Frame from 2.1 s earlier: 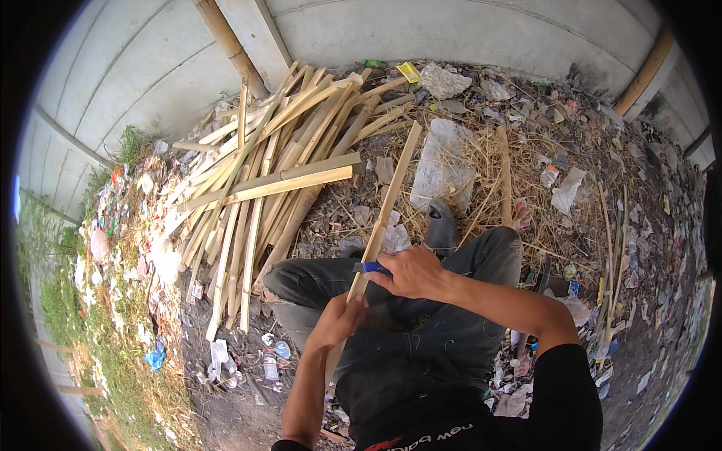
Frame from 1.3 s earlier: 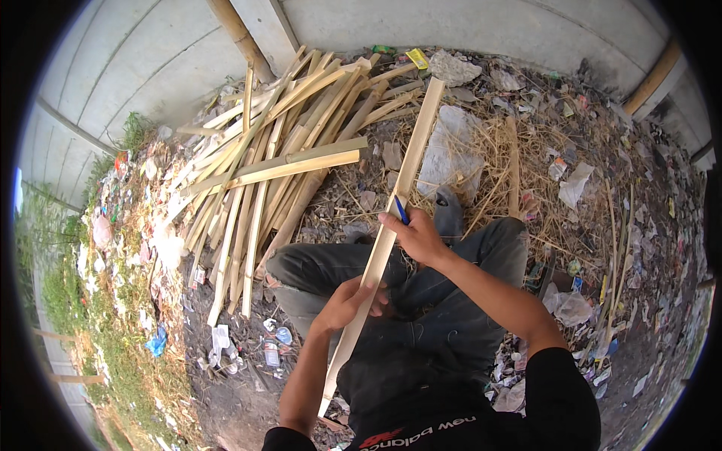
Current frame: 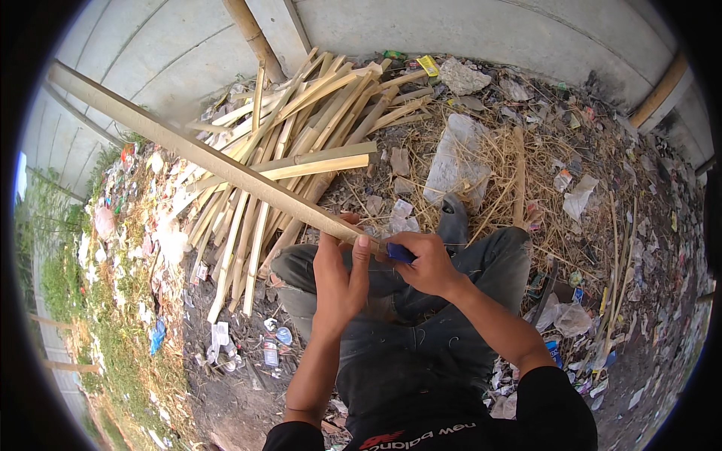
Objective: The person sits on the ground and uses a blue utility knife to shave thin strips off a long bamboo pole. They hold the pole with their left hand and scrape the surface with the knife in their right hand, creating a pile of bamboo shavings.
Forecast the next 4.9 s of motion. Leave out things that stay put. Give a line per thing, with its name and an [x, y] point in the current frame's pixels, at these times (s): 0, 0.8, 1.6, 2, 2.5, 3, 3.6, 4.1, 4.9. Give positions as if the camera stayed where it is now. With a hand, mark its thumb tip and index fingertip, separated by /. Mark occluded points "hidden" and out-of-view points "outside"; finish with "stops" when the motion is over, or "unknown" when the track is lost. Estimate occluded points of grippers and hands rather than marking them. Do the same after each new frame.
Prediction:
long flat bamboo strip: [231, 171] [362, 285] [369, 260] [396, 315] [372, 246] [378, 267] [360, 264] [371, 245] [363, 258]
blue utility knife: [399, 253] [463, 195] [394, 248] [524, 158] [410, 245] [419, 212] [523, 150] [388, 263] [485, 174]
left hand: [360, 239]/[354, 230] [355, 296]/[348, 297] [371, 265]/[371, 282] [360, 345]/[359, 361] [357, 271]/[361, 298] [361, 286]/[364, 314] [340, 301]/[337, 317] [356, 262]/[355, 276] [342, 295]/[337, 307]
right hand: [380, 264]/[384, 243] [459, 200]/[462, 188] [385, 258]/[406, 253] [515, 150]/[516, 172] [403, 249]/[415, 248] [411, 217]/[428, 221] [517, 149]/[517, 170] [382, 270]/[403, 269] [475, 174]/[479, 191]

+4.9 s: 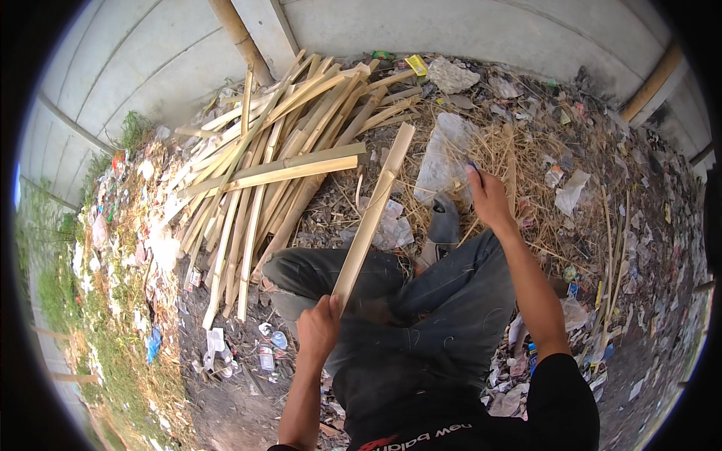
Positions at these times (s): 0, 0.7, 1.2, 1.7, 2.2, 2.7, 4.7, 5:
long flat bamboo strip: [354, 259] [366, 268] [361, 269] [366, 255] [367, 253] [363, 241] [376, 293] [381, 295]
blue utility knife: [475, 171] [422, 194] [416, 200] [423, 199] [408, 211] [386, 237] [409, 268] [408, 276]
left hand: [334, 298]/[330, 310] [352, 288]/[344, 302] [347, 291]/[339, 303] [345, 291]/[342, 308] [348, 288]/[355, 314] [343, 276]/[345, 299] [386, 298]/[392, 296] [383, 303]/[387, 296]
right hand: [465, 172]/[470, 189] [408, 199]/[426, 204] [408, 208]/[424, 212] [412, 204]/[425, 204] [394, 229]/[411, 232] [376, 255]/[398, 250] [403, 265]/[423, 268] [401, 280]/[420, 282]

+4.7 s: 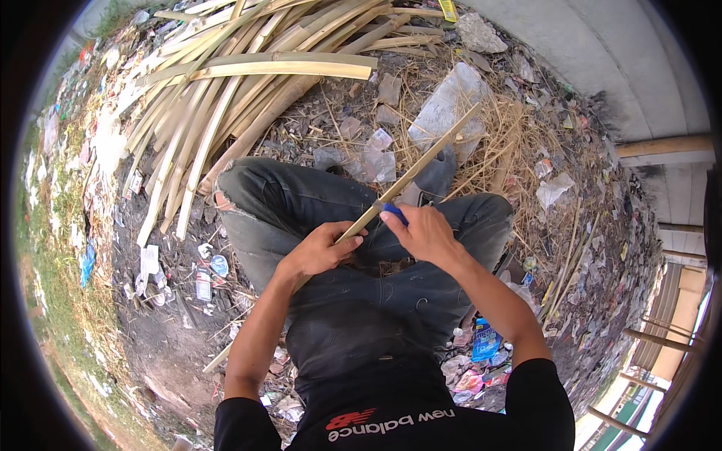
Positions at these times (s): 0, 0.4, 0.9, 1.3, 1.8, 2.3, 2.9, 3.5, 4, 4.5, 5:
long flat bamboo strip: [350, 232] [355, 236] [357, 236] [355, 236] [357, 229] [355, 235] [346, 239] hidden [333, 184] [423, 164] [424, 138]
blue utility knife: [394, 212] [388, 220] [457, 161] [488, 145] [433, 189] [439, 184] [527, 132] [462, 149] [419, 152] [472, 152] [425, 170]
left hand: [362, 241]/[366, 238] [356, 246]/[360, 237] [354, 251]/[359, 234] [347, 255]/[353, 236] [342, 254]/[350, 230] [334, 263]/[338, 234] [318, 273]/[322, 238] unknown
right hand: [390, 207]/[406, 215] [381, 223]/[398, 230] [449, 158]/[453, 173] [471, 146]/[473, 168] [433, 180]/[444, 192] [443, 174]/[456, 186] [518, 129]/[514, 150] [452, 149]/[449, 171] [402, 135]/[396, 135] [455, 134]/[451, 136] [413, 171]/[413, 181]

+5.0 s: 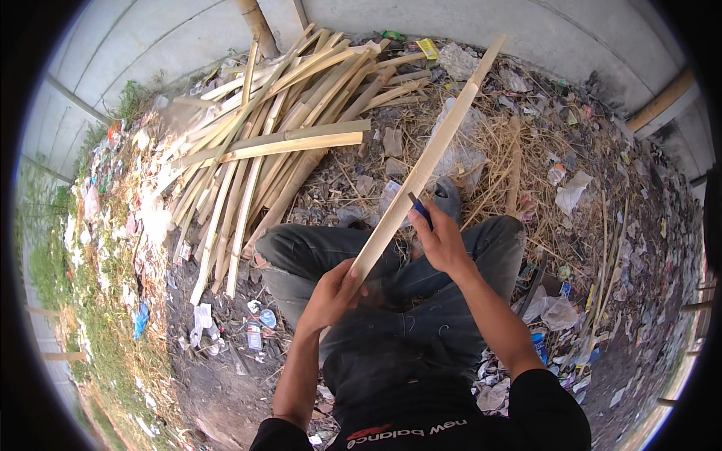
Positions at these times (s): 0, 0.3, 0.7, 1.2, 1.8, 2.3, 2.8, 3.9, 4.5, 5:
long flat bamboo strip: [415, 183] [404, 203] [403, 208] [392, 225] [427, 174] [403, 170] [410, 185] [405, 176] [410, 184] [406, 185]
blue utility knife: [422, 211] [373, 261] [378, 260] [434, 194] [419, 212] [385, 255] [418, 199] [392, 231] [393, 247] [393, 236]
left hand: [360, 269]/[368, 273] [360, 265]/[360, 269] [359, 271]/[360, 275] [350, 285]/[352, 281] [375, 270]/[379, 266] [367, 270]/[365, 258] [362, 274]/[357, 252] [367, 278]/[370, 281] [368, 284]/[370, 289] [376, 285]/[374, 290]
right hand: [408, 214]/[415, 222] [369, 265]/[385, 260] [377, 257]/[399, 260] [415, 205]/[431, 220] [397, 214]/[397, 222] [375, 262]/[397, 257] [402, 213]/[417, 216] [385, 236]/[401, 232] [386, 252]/[408, 254] [378, 257]/[401, 254]

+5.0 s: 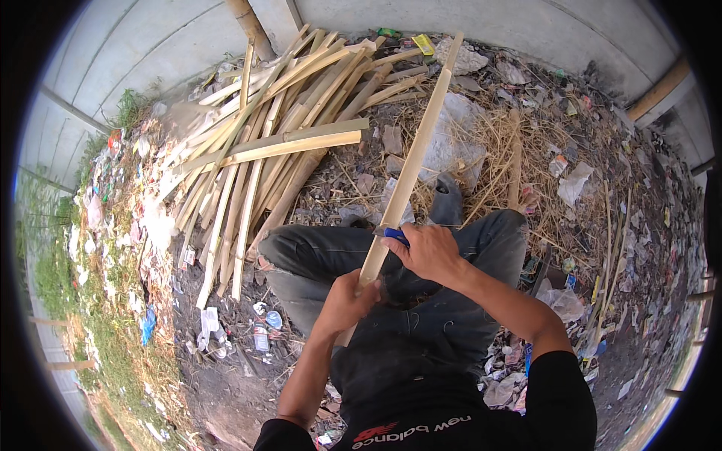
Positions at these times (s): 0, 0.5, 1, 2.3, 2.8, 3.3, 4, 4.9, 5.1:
long flat bamboo strip: [406, 183] [410, 187] [416, 187] [438, 161] [413, 176] [410, 170] [402, 229] [397, 234] [386, 229]
blue utility knife: [395, 235] [386, 271] [388, 263] [451, 177] [390, 265] [404, 215] [452, 192] [517, 135] [485, 166]
left hand: [379, 284]/[378, 288] [384, 283]/[380, 290] [380, 285]/[378, 290] [382, 272]/[378, 257] [376, 265]/[377, 255] [373, 249]/[374, 239] [355, 300]/[359, 292] [327, 313]/[331, 304] [331, 310]/[333, 300]
right hand: [381, 255]/[403, 251] [382, 274]/[408, 274] [382, 263]/[408, 264] [429, 171]/[431, 182] [382, 269]/[405, 267] [399, 213]/[420, 216] [452, 182]/[462, 189] [500, 133]/[501, 151] [479, 161]/[484, 173]

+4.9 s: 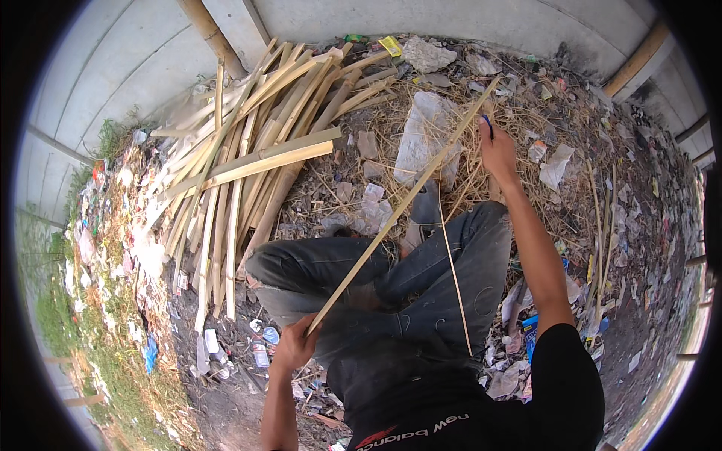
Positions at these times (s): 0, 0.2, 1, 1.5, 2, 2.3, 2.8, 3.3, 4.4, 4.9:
long flat bamboo strip: [378, 239] [367, 235] [378, 221] [391, 202] [401, 246] [378, 244] [371, 178] [376, 182] [371, 234] [369, 233]
blue utility knife: [489, 126] [459, 162] [476, 140] [375, 273] [457, 159] [519, 139] [376, 245] [366, 267] [470, 146] [451, 141]
left hand: [319, 324]/[321, 315] [322, 321]/[323, 311] [334, 316]/[340, 314] [360, 289]/[372, 298] [355, 325]/[361, 333] [332, 340]/[340, 343] [348, 271]/[342, 249] [351, 284]/[343, 260] [314, 337]/[314, 317] [317, 328]/[315, 302]
right hand: [470, 126]/[474, 144] [451, 157]/[458, 169] [470, 140]/[467, 160] [370, 279]/[389, 271] [452, 153]/[463, 173] [515, 136]/[512, 155] [369, 252]/[390, 252] [363, 268]/[386, 261] [450, 148]/[461, 147] [425, 143]/[435, 147]

